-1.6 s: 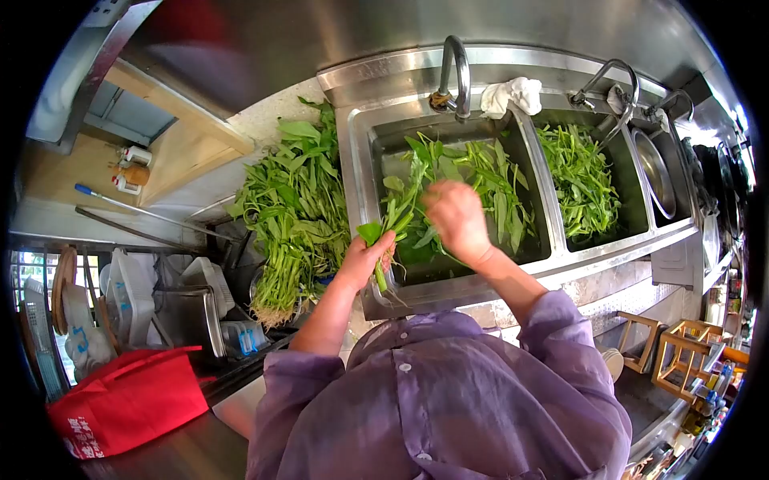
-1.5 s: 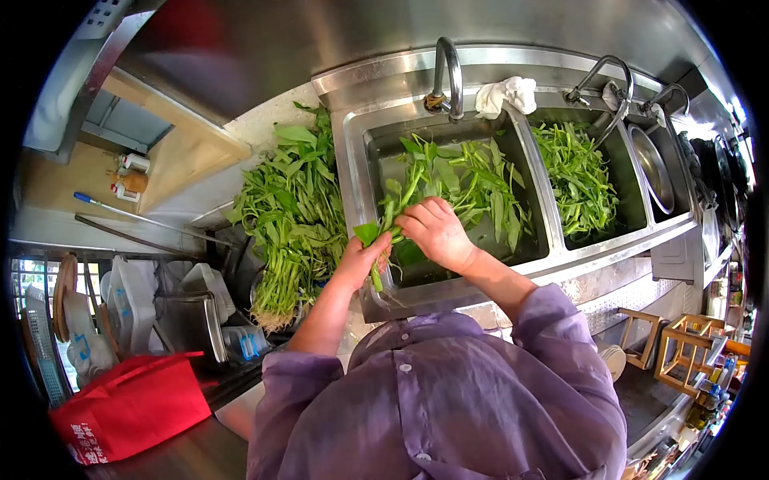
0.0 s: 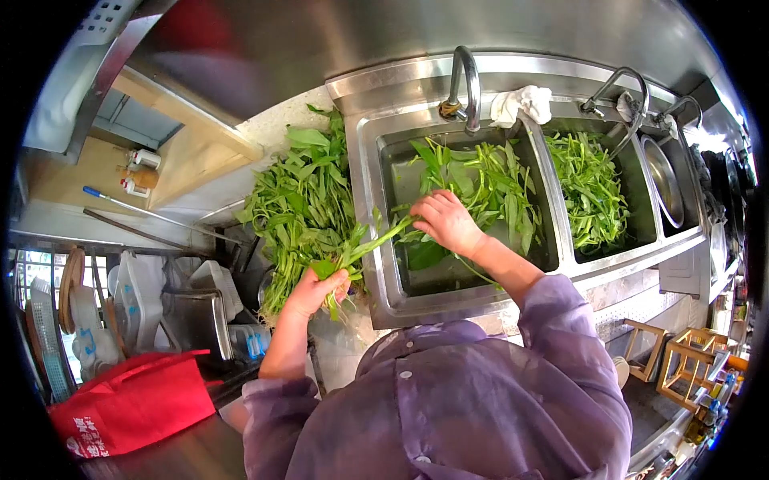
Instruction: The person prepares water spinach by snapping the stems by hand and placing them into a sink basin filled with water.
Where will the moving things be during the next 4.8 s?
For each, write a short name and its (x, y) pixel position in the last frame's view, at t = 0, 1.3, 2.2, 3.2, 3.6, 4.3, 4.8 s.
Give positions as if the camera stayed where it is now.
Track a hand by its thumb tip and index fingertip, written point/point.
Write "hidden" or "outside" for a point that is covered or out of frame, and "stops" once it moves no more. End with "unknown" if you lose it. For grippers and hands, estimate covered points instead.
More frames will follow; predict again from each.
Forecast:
water spinach bunch: (358, 251) (408, 231) (333, 260) (406, 478) outside hidden hidden
left hand: (346, 273)/(345, 282) (404, 236)/(401, 257) (340, 258)/(346, 269) (405, 475)/(409, 467) outside (388, 435)/(378, 430) (354, 303)/(351, 302)
right hand: (418, 224)/(417, 215) (473, 187)/(462, 192) (468, 207)/(481, 197) (451, 219)/(451, 209) (433, 241)/(438, 233) (460, 248)/(456, 234) (467, 258)/(472, 249)

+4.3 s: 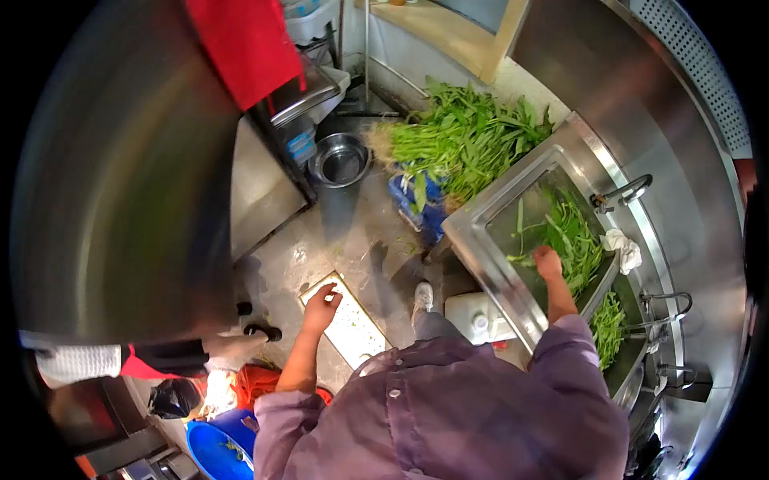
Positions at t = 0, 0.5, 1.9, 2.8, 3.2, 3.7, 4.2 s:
water spinach bunch: hidden hidden (491, 114) (498, 93) (565, 140) (585, 171) (568, 170)
left hand: (341, 295)/(335, 283) (453, 195)/(449, 194) (475, 115)/(475, 125) (494, 98)/(487, 98) (547, 136)/(548, 136) (560, 170)/(565, 161) (541, 155)/(542, 156)
right hand: (534, 255)/(538, 248) (510, 276)/(515, 276) (541, 193)/(542, 192) (502, 98)/(506, 89) (570, 144)/(575, 136) (570, 173)/(576, 171) (583, 214)/(584, 216)

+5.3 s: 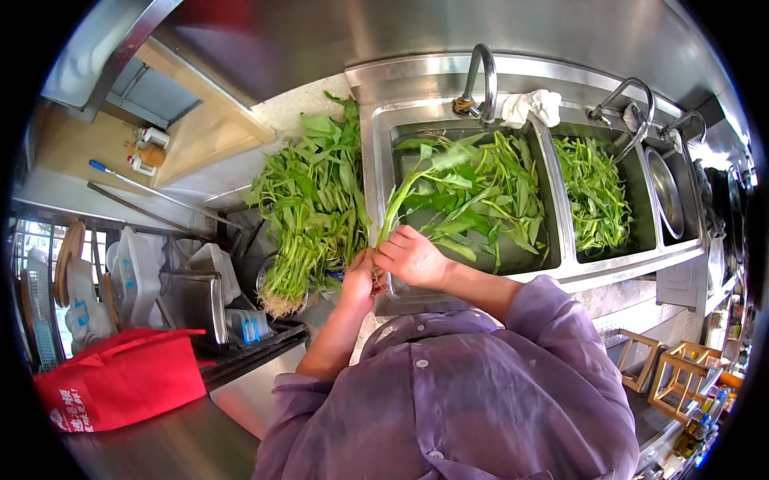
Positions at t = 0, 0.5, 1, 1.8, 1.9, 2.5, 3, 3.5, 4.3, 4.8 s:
water spinach bunch: (398, 202) (393, 183) (399, 203) (402, 227) (404, 231) (405, 235) (408, 246) (413, 227) (339, 287) hidden
left hand: (372, 253)/(379, 256) (367, 240)/(377, 244) (348, 263)/(362, 270) (352, 260)/(363, 270) (356, 260)/(366, 270) (367, 257)/(377, 268) (381, 251)/(382, 258) (396, 239)/(391, 243) (332, 287)/(339, 280) (344, 257)/(336, 263)
right hand: (394, 267)/(383, 256) (442, 195)/(442, 198) (441, 184)/(438, 172) (441, 217)/(438, 208) (440, 221)/(441, 213) (469, 187)/(468, 177) (437, 231)/(436, 234) (471, 191)/(472, 192) (459, 209)/(475, 186) (459, 236)/(462, 227)

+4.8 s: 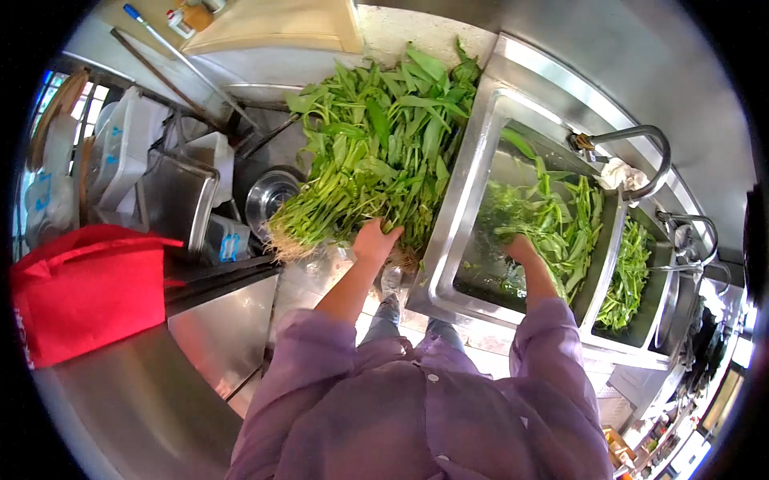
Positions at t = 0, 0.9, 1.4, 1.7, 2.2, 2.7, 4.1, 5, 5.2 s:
water spinach bunch: hidden (456, 245) (488, 251) (503, 248) (515, 253) (528, 257) (530, 250) (375, 264) (342, 275)
left hand: (396, 228)/(381, 229) (345, 268)/(357, 285) (429, 237)/(416, 244) (465, 248)/(452, 253) (473, 244)/(464, 261) (487, 264)/(483, 283) (515, 250)/(501, 269) (375, 265)/(380, 247) (342, 269)/(347, 257)
right hand: (506, 254)/(510, 245) (538, 225)/(543, 211) (533, 272)/(534, 262) (540, 249)/(536, 247) (543, 265)/(551, 251) (554, 258)/(555, 252) (565, 242)/(571, 231) (528, 233)/(550, 216) (488, 238)/(507, 218)

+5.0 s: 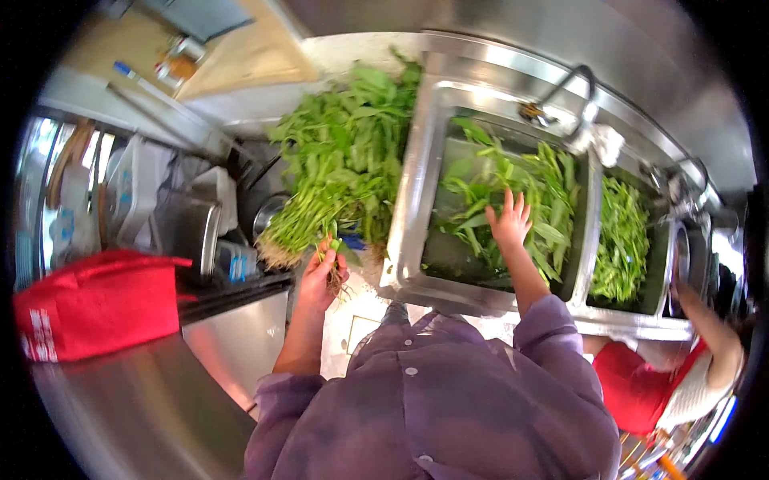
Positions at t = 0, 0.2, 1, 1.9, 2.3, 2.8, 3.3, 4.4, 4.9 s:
water spinach bunch: (332, 252) (309, 266) hidden hidden hidden hidden hidden hidden hidden
water spinach bunch: hidden hidden hidden hidden hidden hidden (308, 198) (325, 196) (356, 185)
left hand: (330, 252)/(336, 238) (307, 260)/(313, 251) (326, 214)/(318, 209) (382, 191)/(387, 192) (352, 228)/(347, 233) (380, 226)/(364, 225) (302, 220)/(308, 221) (339, 236)/(334, 218) (366, 229)/(357, 219)
right hand: (489, 210)/(510, 189) (458, 223)/(476, 202) (445, 212)/(447, 205) (458, 223)/(457, 216) (487, 238)/(491, 225) (473, 239)/(476, 231) (463, 236)/(463, 229) (355, 237)/(355, 232) (438, 219)/(448, 207)

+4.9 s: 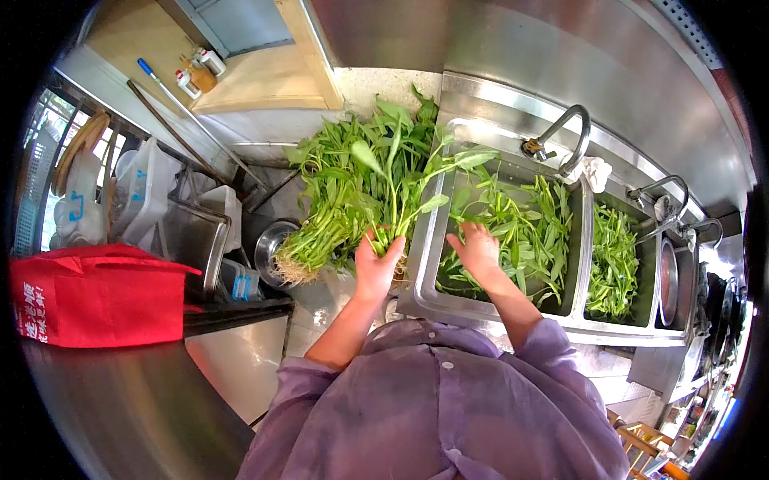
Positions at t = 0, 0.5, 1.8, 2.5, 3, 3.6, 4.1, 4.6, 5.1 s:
water spinach bunch: (394, 202) (405, 206) (417, 229) (423, 235) (419, 235) (448, 226) (468, 248) (466, 258) (460, 262)
left hand: (402, 240)/(392, 232) (415, 241)/(407, 231) (405, 242)/(404, 239) (407, 252)/(409, 248) (384, 265)/(387, 275) (382, 263)/(385, 274) (401, 274)/(406, 291) stops
right hand: (457, 238)/(465, 228) (430, 233)/(420, 227) (425, 239)/(428, 228) (418, 255)/(419, 247) (526, 253)/(533, 248) (501, 226)/(501, 216) (506, 234)/(504, 224) (499, 253)/(504, 240) (489, 256)/(489, 245)

